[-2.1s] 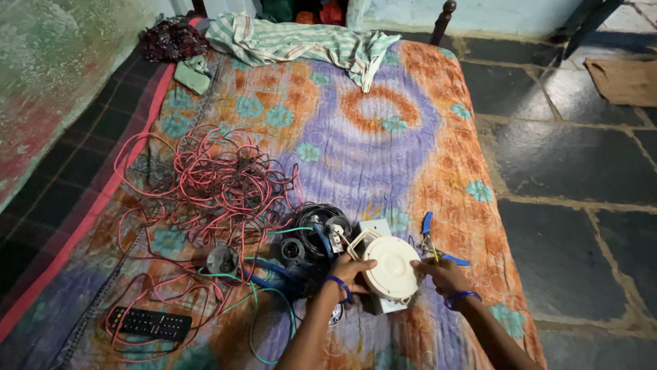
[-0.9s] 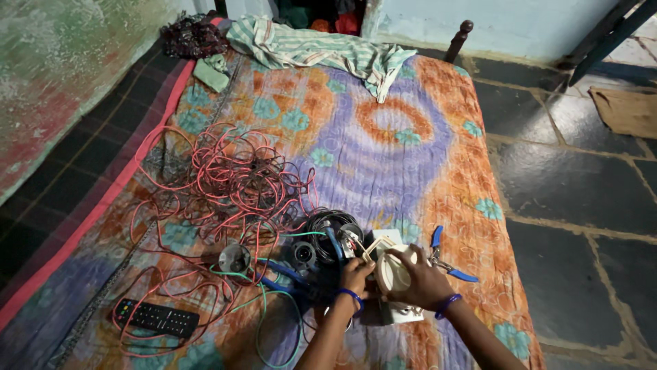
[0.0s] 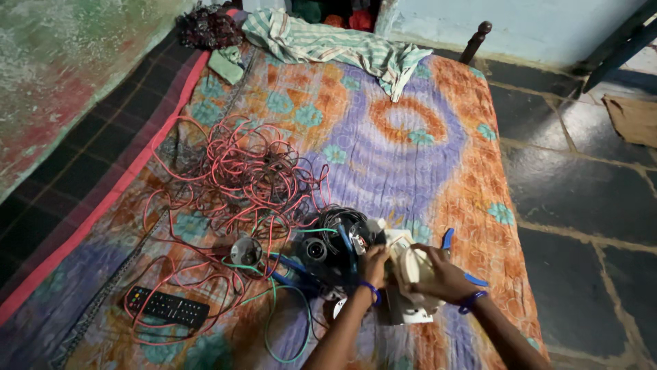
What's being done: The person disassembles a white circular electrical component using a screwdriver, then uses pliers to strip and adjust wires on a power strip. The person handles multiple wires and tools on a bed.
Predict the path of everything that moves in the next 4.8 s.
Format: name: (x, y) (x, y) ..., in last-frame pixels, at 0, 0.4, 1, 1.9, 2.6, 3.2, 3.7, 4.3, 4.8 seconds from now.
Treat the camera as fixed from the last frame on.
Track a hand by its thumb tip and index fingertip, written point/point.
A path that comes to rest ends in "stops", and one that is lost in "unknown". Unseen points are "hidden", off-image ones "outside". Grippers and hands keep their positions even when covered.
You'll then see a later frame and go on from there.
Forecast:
cream round extension cord reel: (409, 269) (410, 272) (414, 277) (415, 281) (415, 279) (410, 281) (411, 287) (423, 289) (423, 287)
left hand: (389, 251)/(389, 251) (394, 262)/(402, 249) (393, 263)/(394, 266) (390, 281)/(388, 275) (410, 285)/(402, 286) (405, 271)/(395, 268) (400, 274)/(395, 274) (415, 264)/(406, 255) (412, 258)/(410, 252)
right hand: (408, 292)/(414, 245) (408, 300)/(416, 250) (416, 310)/(417, 251) (411, 312)/(416, 254) (410, 311)/(412, 254) (404, 316)/(406, 254) (408, 294)/(415, 253) (444, 278)/(435, 284) (441, 274)/(433, 276)

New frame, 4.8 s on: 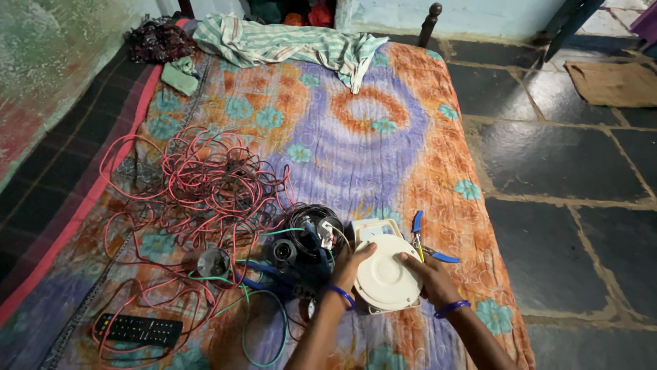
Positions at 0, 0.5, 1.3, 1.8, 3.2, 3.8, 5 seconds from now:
cream round extension cord reel: (388, 273) (391, 277) (382, 273) (376, 268) (375, 264) (378, 266) (378, 268)
yellow screwdriver: (420, 250) (416, 242) (413, 250) hidden hidden (418, 253) (395, 237)
left hand: (373, 246)/(373, 241) (386, 253)/(380, 247) (375, 247)/(369, 248) (365, 244)/(357, 247) (376, 240)/(348, 251) stops
right hand: (404, 258)/(398, 261) (406, 248)/(400, 258) (400, 250)/(397, 262) (382, 262)/(393, 269) (392, 267)/(412, 261) (423, 258)/(419, 248) (410, 249)/(403, 247)

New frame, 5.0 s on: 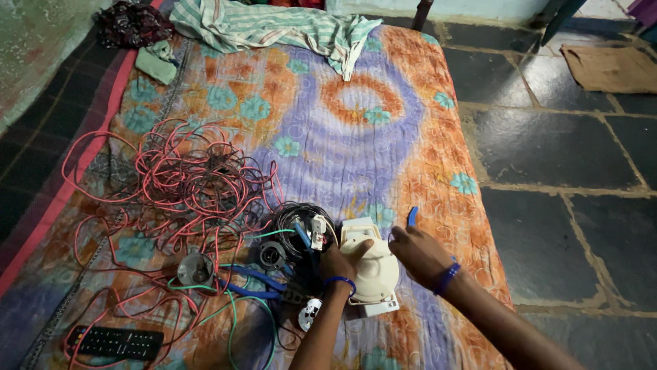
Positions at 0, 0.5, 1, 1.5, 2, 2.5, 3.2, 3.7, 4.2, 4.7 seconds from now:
yellow screwdriver: (388, 239) (390, 241) hidden hidden hidden (391, 241) (393, 228) (366, 233) (364, 235) (353, 237)
right hand: (405, 252)/(397, 250) (397, 244)/(407, 241) (396, 244)/(401, 243) (405, 241)/(408, 240) (405, 246)/(405, 243) (412, 248)/(407, 243) (393, 236)/(394, 226) (374, 231)/(372, 229) (370, 231)/(371, 230) (367, 233)/(368, 232)

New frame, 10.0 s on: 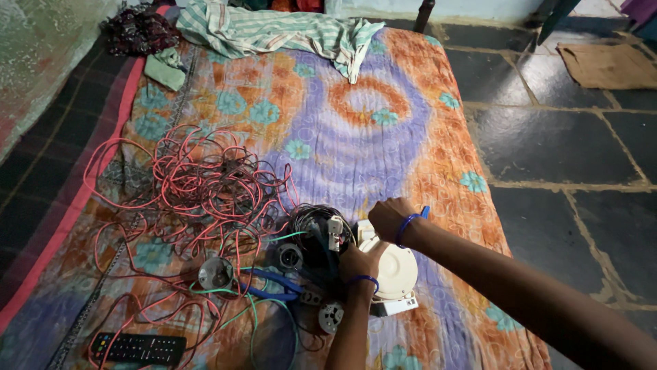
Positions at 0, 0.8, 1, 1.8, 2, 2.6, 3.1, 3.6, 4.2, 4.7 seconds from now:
cream round extension cord reel: (392, 269) (394, 270) (394, 270) (391, 271) (395, 269) (429, 267) (441, 252) (430, 243) (428, 234) (424, 233)
yellow screwdriver: hidden (378, 237) (384, 233) (406, 219) (440, 245) (444, 229) (447, 213) (495, 207) (536, 245) (507, 279)
left hand: (388, 241)/(360, 250) (389, 242)/(360, 250) (389, 242)/(361, 248) (392, 245)/(362, 255) (393, 241)/(365, 250) (384, 231)/(401, 247) (421, 231)/(433, 227) (410, 232)/(418, 217) (407, 230)/(412, 217) (403, 242)/(392, 199)
right hand: (381, 231)/(387, 226) (385, 233)/(381, 223) (380, 230)/(386, 222) (406, 225)/(431, 234) (433, 251)/(438, 257) (453, 260)/(444, 259) (455, 225)/(447, 238) (507, 218)/(490, 197) (566, 261)/(558, 237) (520, 295)/(520, 268)

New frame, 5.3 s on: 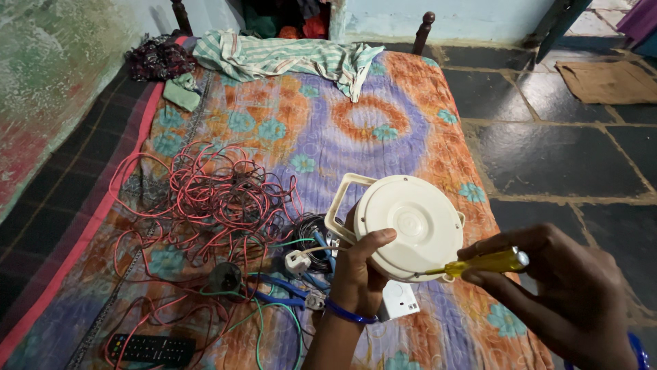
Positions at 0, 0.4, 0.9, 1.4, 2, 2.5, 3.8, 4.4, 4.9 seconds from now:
cream round extension cord reel: (407, 227) (407, 224) (360, 193) (340, 191) (328, 190) (326, 194) (324, 196) stops
yellow screwdriver: (474, 265) (471, 251) (395, 191) (366, 187) (362, 200) (362, 202) (356, 211) (350, 212) (352, 215)
left hand: (388, 232)/(379, 199) (387, 227)/(383, 197) (336, 197)/(349, 188) (321, 192)/(328, 179) (312, 192)/(311, 180) (312, 192)/(309, 178) (311, 198)/(306, 178) stops
right hand: (480, 275)/(488, 248) (470, 264)/(489, 214) (408, 188)/(386, 162) (373, 164)/(380, 164) (373, 203)/(377, 191) (377, 210)/(380, 192) (364, 216)/(362, 198) (354, 225)/(347, 197) (353, 224)/(353, 206)

